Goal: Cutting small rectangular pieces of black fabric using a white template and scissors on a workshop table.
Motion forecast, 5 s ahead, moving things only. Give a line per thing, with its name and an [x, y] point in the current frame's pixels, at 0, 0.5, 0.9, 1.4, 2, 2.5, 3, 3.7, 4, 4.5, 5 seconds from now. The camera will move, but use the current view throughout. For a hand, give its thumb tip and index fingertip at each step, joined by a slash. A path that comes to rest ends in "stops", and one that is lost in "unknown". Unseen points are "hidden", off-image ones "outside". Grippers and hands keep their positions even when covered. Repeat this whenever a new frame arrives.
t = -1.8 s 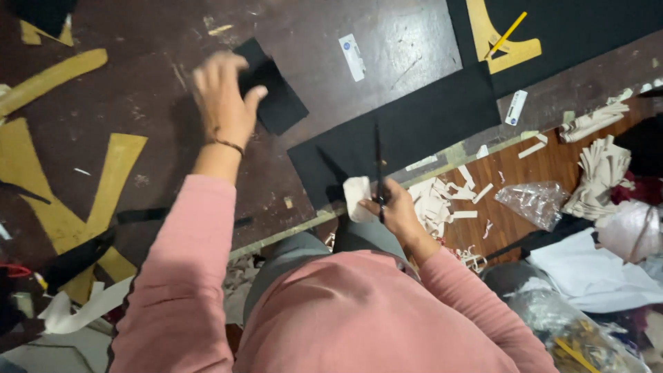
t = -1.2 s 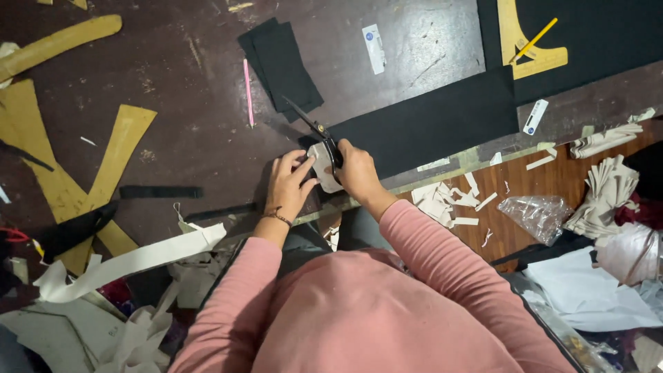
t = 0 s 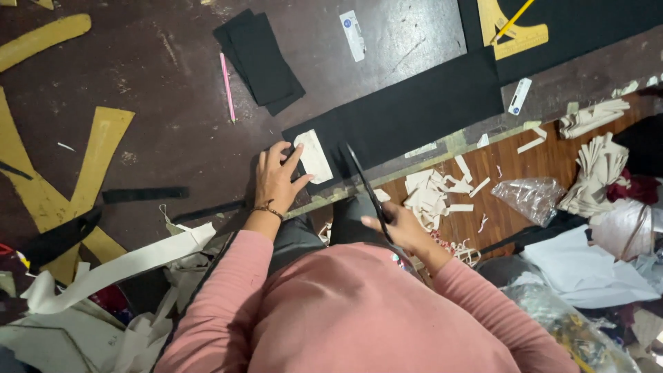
black tailor's scissors: [369, 189] [362, 213] [356, 208] [354, 206] [351, 200] [346, 187] [339, 173] [341, 158] [341, 141] [352, 122] [340, 94]
small white template: [313, 156] [314, 157] [315, 156] [314, 157] [314, 157] [314, 156] [315, 156] [313, 156] [312, 158] [329, 166] [344, 141]
small black fabric rectangle: hidden hidden hidden hidden hidden hidden hidden [315, 157] [308, 156] [280, 101] [265, 64]
left hand: [311, 175]/[300, 145] [313, 175]/[303, 144] [312, 176]/[301, 146] [313, 176]/[301, 146] [313, 175]/[301, 146] [312, 175]/[301, 146] [312, 175]/[301, 145] [297, 150]/[293, 133] [294, 146]/[287, 139] [269, 85]/[261, 79] [323, 144]/[324, 130]
right hand: [358, 220]/[378, 224] [360, 240]/[370, 244] [352, 234]/[366, 239] [351, 235]/[367, 242] [341, 224]/[358, 233] [337, 215]/[355, 225] [330, 197]/[350, 209] [336, 195]/[352, 193] [327, 179]/[346, 172] [332, 162]/[350, 157] [343, 139]/[359, 128]

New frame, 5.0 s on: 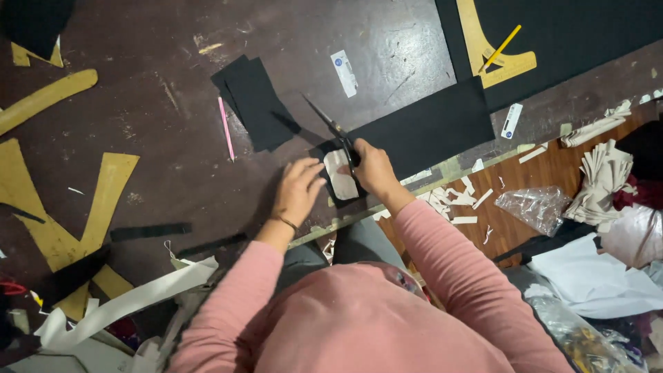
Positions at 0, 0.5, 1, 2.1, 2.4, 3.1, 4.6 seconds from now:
black tailor's scissors: [336, 130] [319, 142] [336, 133] [379, 214] [404, 232] [380, 223] [371, 203]
left hand: [321, 178]/[321, 165] [332, 189]/[326, 167] [336, 187]/[326, 166] [341, 190]/[330, 166] [343, 193]/[329, 166] [345, 194]/[338, 166] [345, 195]/[338, 166]
right hand: [340, 172]/[355, 161] [342, 169]/[346, 157] [357, 169]/[364, 157] [376, 243]/[393, 245] [397, 261]/[411, 265] [375, 250]/[388, 255] [365, 231]/[382, 241]

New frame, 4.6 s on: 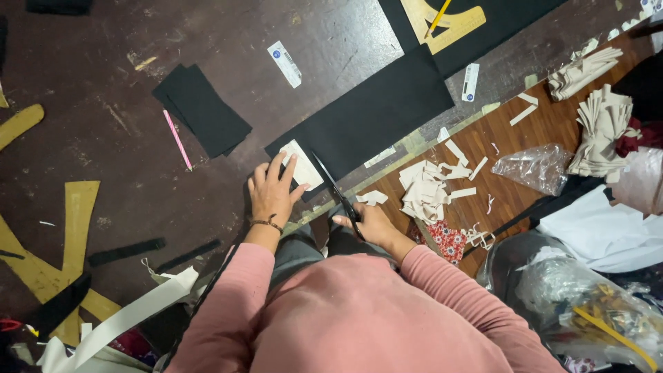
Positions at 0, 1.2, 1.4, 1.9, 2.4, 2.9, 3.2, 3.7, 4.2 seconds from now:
black tailor's scissors: [336, 190] [321, 168] [321, 163] [304, 146] [301, 138] [383, 148] [381, 163] [381, 161] [397, 127]
small white template: [301, 166] [301, 167] [301, 166] [288, 158] [294, 171] [348, 174] [348, 185] [349, 184] [361, 156]
small black fabric rectangle: hidden hidden [295, 167] [287, 167] [293, 166] [306, 167] [300, 174] [240, 147] [223, 133]
left hand: [308, 185]/[295, 158] [306, 186]/[294, 159] [296, 176]/[289, 157] [278, 158]/[267, 142] [282, 165]/[273, 154] [288, 164]/[278, 151] [276, 170]/[275, 163] [218, 145]/[209, 128] [327, 174]/[326, 148]
right hand: [333, 219]/[353, 226] [317, 189]/[339, 198] [322, 193]/[340, 185] [313, 181]/[327, 173] [307, 174]/[321, 164] [357, 185]/[372, 176] [361, 197]/[373, 188] [360, 193]/[371, 183] [370, 165]/[386, 156]

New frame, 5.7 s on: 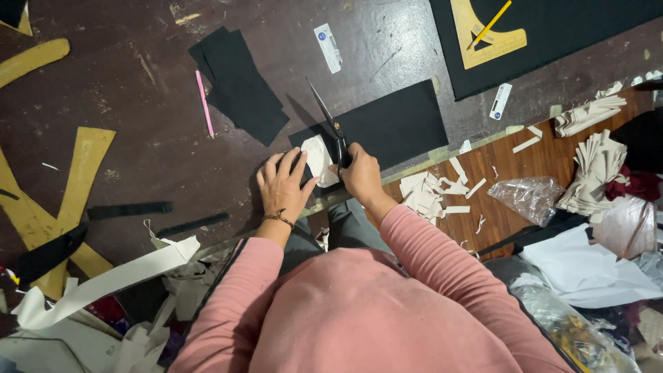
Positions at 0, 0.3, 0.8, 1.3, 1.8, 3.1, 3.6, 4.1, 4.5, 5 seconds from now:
black tailor's scissors: [334, 125] [334, 126] [334, 125] [356, 149] [378, 219] [358, 211] [354, 200] [348, 185] [343, 174] [339, 164]
left hand: [319, 178]/[305, 155] [319, 177]/[305, 154] [319, 180]/[305, 154] [318, 180]/[308, 151] [318, 180]/[319, 152] stops
right hand: [334, 167]/[346, 160] [332, 168]/[346, 159] [334, 167]/[347, 159] [340, 186]/[361, 190] [375, 246]/[387, 249] [350, 235]/[365, 244] [343, 221]/[361, 232] [338, 211]/[356, 223] [334, 198]/[352, 210] [334, 188]/[353, 200]

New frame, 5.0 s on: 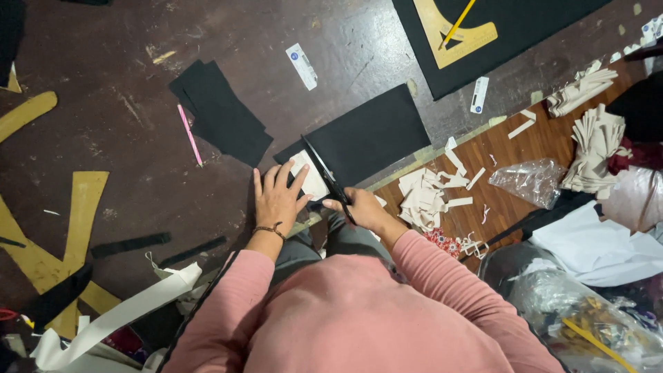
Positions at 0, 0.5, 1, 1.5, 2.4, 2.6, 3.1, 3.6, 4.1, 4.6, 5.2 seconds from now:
black tailor's scissors: [327, 177] [332, 158] [318, 147] [350, 109] [336, 109] [337, 109] [336, 110] [338, 111] [408, 218] [383, 206] [384, 207]
small white template: [310, 175] [309, 173] [300, 182] [343, 155] stops
small black fabric rectangle: hidden [304, 176] [297, 180] [241, 145] stops
left hand: [310, 195]/[306, 168] [297, 172]/[284, 150] [292, 175]/[281, 165] [306, 160]/[307, 154] [333, 171]/[323, 152] [333, 170]/[323, 153] [334, 172]/[324, 152] stops
right hand: [325, 202]/[346, 211] [324, 193]/[341, 189] [309, 181]/[320, 171] [349, 153]/[360, 143] [347, 151]/[356, 140] [348, 152]/[356, 140] [345, 154]/[356, 141] [344, 153]/[358, 144] [406, 244]/[418, 249] [379, 231]/[391, 236] [380, 231]/[394, 238]

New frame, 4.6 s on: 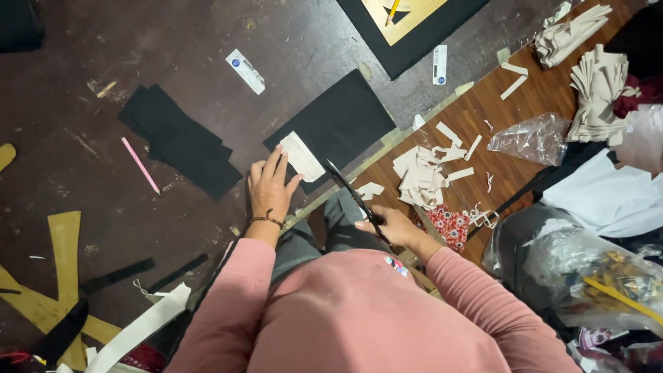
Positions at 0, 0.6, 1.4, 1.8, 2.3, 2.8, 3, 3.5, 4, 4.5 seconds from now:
black tailor's scissors: [355, 198] [356, 199] [350, 192] [345, 184] [333, 173] [322, 158] [322, 156] [302, 138] [281, 133] [310, 119]
small white template: [302, 156] [302, 156] [303, 156] [303, 156] [302, 157] [302, 155] [301, 156] [295, 162] [292, 163] [318, 158]
small black fabric rectangle: hidden hidden hidden hidden hidden hidden hidden [294, 164] [289, 173] [213, 153]
left hand: [302, 175]/[285, 155] [302, 176]/[284, 155] [302, 175]/[285, 154] [302, 174]/[285, 154] [301, 174]/[284, 154] [301, 173]/[284, 153] [301, 174]/[284, 153] [279, 164]/[263, 147] [273, 161]/[268, 158] [199, 147]/[185, 136]
right hand: [354, 225]/[370, 227] [355, 225]/[373, 229] [345, 217]/[365, 222] [341, 208]/[361, 214] [331, 196]/[353, 203] [319, 184]/[340, 193] [321, 183]/[343, 190] [316, 175]/[322, 161] [308, 166]/[312, 151] [318, 161]/[332, 145]

